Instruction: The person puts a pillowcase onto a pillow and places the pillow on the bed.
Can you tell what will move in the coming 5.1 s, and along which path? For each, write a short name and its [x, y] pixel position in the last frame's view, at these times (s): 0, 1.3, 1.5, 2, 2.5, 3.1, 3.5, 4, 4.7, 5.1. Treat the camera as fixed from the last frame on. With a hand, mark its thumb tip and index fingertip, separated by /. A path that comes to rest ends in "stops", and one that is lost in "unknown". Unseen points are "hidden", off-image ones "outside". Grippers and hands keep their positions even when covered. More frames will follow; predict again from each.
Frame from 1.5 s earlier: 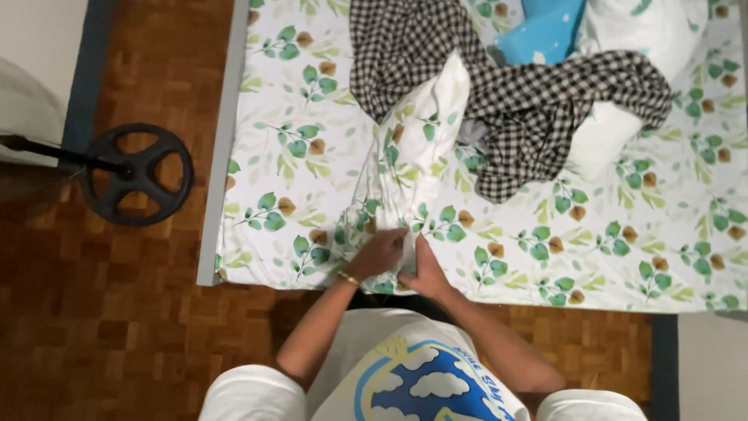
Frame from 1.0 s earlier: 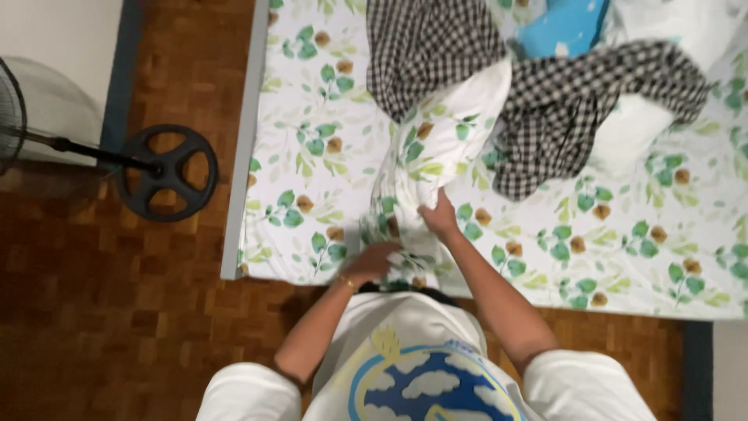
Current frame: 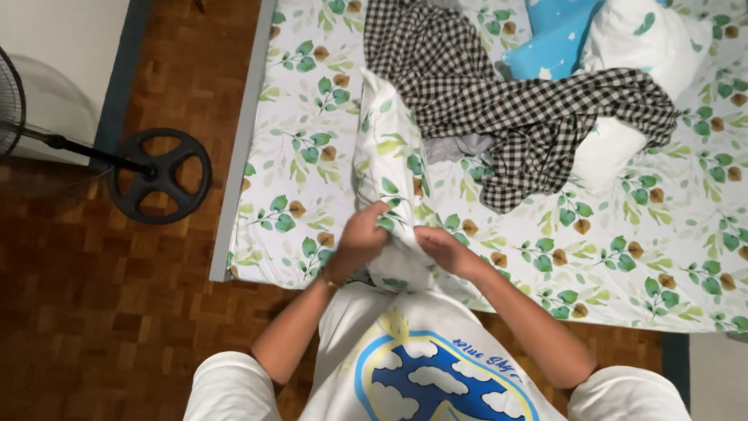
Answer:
pillow in leaf-print pillowcase: [394, 178] [397, 156] [389, 134] [376, 149] [382, 140] [384, 146] [371, 158] [371, 149] [386, 123] [384, 117]
left hand: [383, 224]/[388, 210] [430, 270]/[433, 245] [423, 262]/[424, 241] [350, 250]/[351, 236] [344, 212]/[341, 207] [348, 219]/[351, 216] [368, 236]/[359, 223] [379, 217]/[369, 202] [394, 181]/[388, 154] [391, 192]/[382, 165]
right hand: [413, 243]/[416, 249] [428, 174]/[429, 149] [448, 164]/[452, 151] [406, 249]/[405, 241] [391, 232]/[388, 226] [400, 252]/[391, 250] [403, 255]/[399, 256] [411, 200]/[431, 195] [408, 178]/[422, 164] [416, 186]/[412, 176]

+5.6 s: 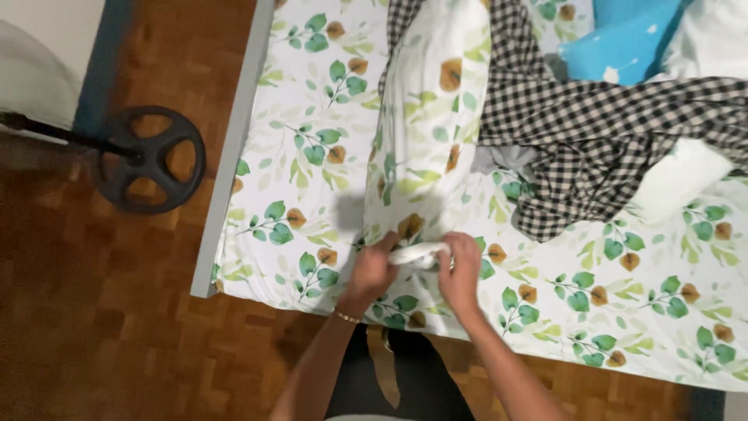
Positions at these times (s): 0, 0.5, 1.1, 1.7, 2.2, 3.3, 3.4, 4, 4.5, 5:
pillow in leaf-print pillowcase: [429, 129] [458, 152] [375, 146] [368, 166] [369, 164] [375, 179] [378, 180] [380, 185] [370, 176] [381, 176]
left hand: [394, 258]/[399, 242] [410, 270]/[423, 259] [410, 240]/[422, 230] [357, 275]/[355, 259] [362, 282]/[358, 270] [369, 301]/[379, 291] [369, 299]/[376, 289] [376, 314]/[379, 307] [382, 305]/[381, 297] [339, 244]/[323, 233]
right hand: [434, 254]/[437, 246] [458, 215]/[482, 205] [432, 159]/[430, 151] [410, 280]/[402, 268] [401, 290]/[390, 277] [413, 286]/[416, 275] [417, 284]/[420, 276] [439, 276]/[442, 277] [420, 244]/[426, 239] [447, 251]/[450, 254]

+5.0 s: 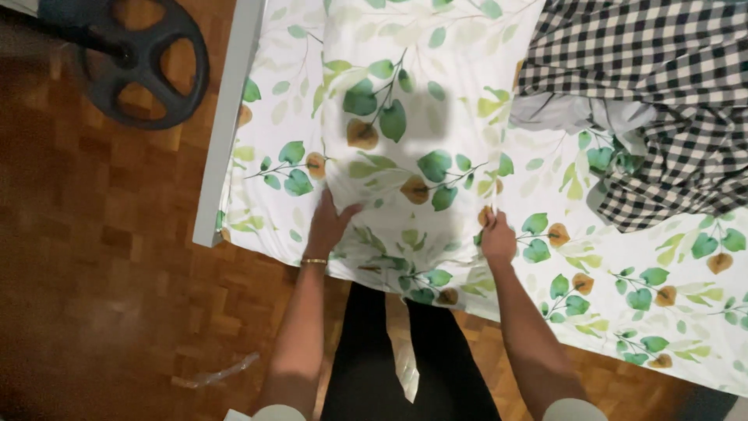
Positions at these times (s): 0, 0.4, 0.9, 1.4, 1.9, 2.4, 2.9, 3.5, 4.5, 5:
pillow in leaf-print pillowcase: [418, 111] [423, 120] [426, 121] [419, 121] [425, 131] [428, 126] [428, 122] [425, 138] [496, 276] [675, 355]
left hand: [359, 206]/[338, 189] [367, 210]/[346, 203] [351, 234]/[344, 236] [337, 221]/[329, 226] [357, 246]/[347, 249] [359, 199]/[354, 202] [356, 208]/[346, 199] [355, 217]/[339, 217] [385, 320]/[382, 279] [487, 344]/[487, 296]
right hand: [493, 214]/[497, 218] [479, 215]/[498, 202] [478, 233]/[490, 232] [476, 235]/[486, 242] [479, 241]/[486, 237] [473, 193]/[473, 189] [479, 202]/[487, 189] [462, 208]/[488, 205] [564, 386]/[560, 341] outside

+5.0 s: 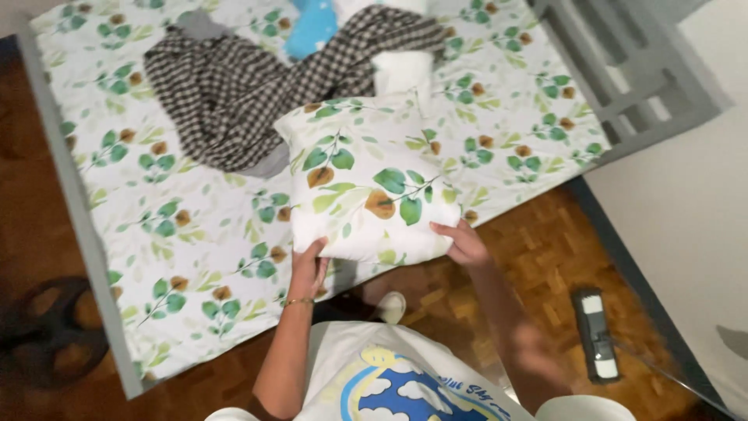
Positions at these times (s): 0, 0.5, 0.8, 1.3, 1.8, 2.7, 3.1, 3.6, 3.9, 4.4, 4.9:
pillow in leaf-print pillowcase: [368, 181] [456, 160] [510, 141] [553, 116] [562, 100] [620, 79] [617, 55] [587, 75] [582, 62] [576, 50] [583, 55]
left hand: [325, 239]/[317, 225] [395, 203]/[386, 184] [451, 175]/[442, 159] [497, 153]/[484, 141] [506, 137]/[492, 127] [586, 118]/[566, 111] [592, 94]/[573, 88] [562, 144]/[557, 142] [574, 111]/[563, 117] [552, 120]/[551, 122] [564, 114]/[545, 127]
right hand: [433, 231]/[425, 215] [506, 216]/[501, 203] [558, 197]/[549, 186] [607, 164]/[595, 156] [619, 142]/[609, 138] [680, 116]/[664, 115] [674, 81]/[659, 81] [655, 95]/[645, 93] [640, 105]/[635, 103] [646, 79]/[640, 75] [641, 106]/[648, 88]

